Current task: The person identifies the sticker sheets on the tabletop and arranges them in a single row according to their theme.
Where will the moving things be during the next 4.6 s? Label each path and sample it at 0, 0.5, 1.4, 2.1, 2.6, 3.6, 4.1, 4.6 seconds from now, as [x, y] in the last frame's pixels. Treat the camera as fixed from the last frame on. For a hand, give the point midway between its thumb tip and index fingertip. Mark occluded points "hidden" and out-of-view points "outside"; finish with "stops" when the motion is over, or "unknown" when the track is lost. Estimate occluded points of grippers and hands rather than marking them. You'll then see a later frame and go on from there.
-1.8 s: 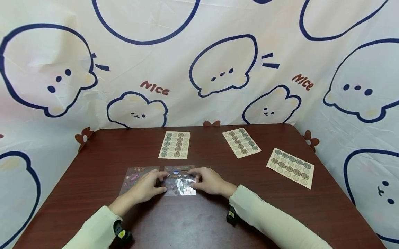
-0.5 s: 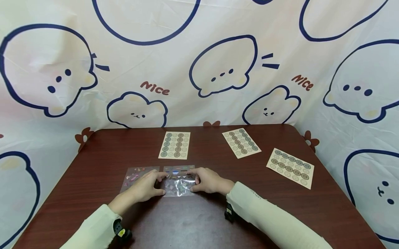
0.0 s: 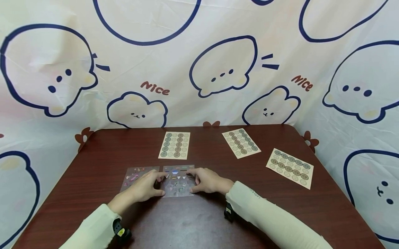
left hand: [163, 185] [163, 185] [163, 184] [161, 176] [158, 168] [156, 154] [159, 151] [162, 148]
right hand: [183, 182] [183, 181] [183, 181] [184, 178] [185, 170] [185, 156] [185, 154] [183, 151]

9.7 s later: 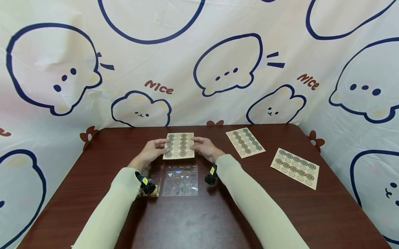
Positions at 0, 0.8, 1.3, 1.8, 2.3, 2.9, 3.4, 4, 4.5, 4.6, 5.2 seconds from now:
cream sheet of round stickers: [179, 146] [181, 150] [180, 153] [183, 156] [185, 158] [187, 161] [193, 164] [196, 166] [202, 169] [202, 169] [207, 172]
left hand: [166, 145] [168, 147] [166, 149] [169, 151] [171, 154] [173, 157] [178, 161] [181, 163] [187, 165] [188, 166] [193, 169]
right hand: [186, 143] [185, 146] [184, 149] [187, 152] [189, 154] [192, 157] [196, 160] [200, 162] [205, 164] [206, 165] [210, 168]

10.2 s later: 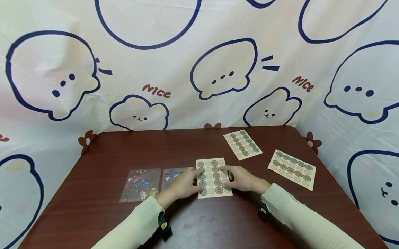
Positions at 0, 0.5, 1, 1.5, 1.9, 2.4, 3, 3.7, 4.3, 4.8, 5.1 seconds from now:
left hand: [200, 179] [200, 179] [199, 179] [200, 175] [202, 173] [207, 170] [214, 168] [221, 164] [224, 158] stops
right hand: [216, 177] [216, 177] [216, 176] [218, 174] [219, 171] [225, 166] [232, 160] [239, 154] [245, 149] [248, 147] [248, 146]

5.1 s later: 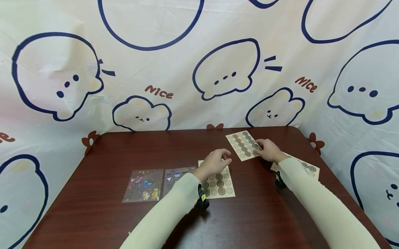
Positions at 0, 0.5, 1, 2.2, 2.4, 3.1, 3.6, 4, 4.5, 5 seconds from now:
right hand: [250, 147] [248, 153] [248, 159] [247, 153] [247, 152] [246, 148] [247, 144] [245, 146] [243, 148] [244, 149]

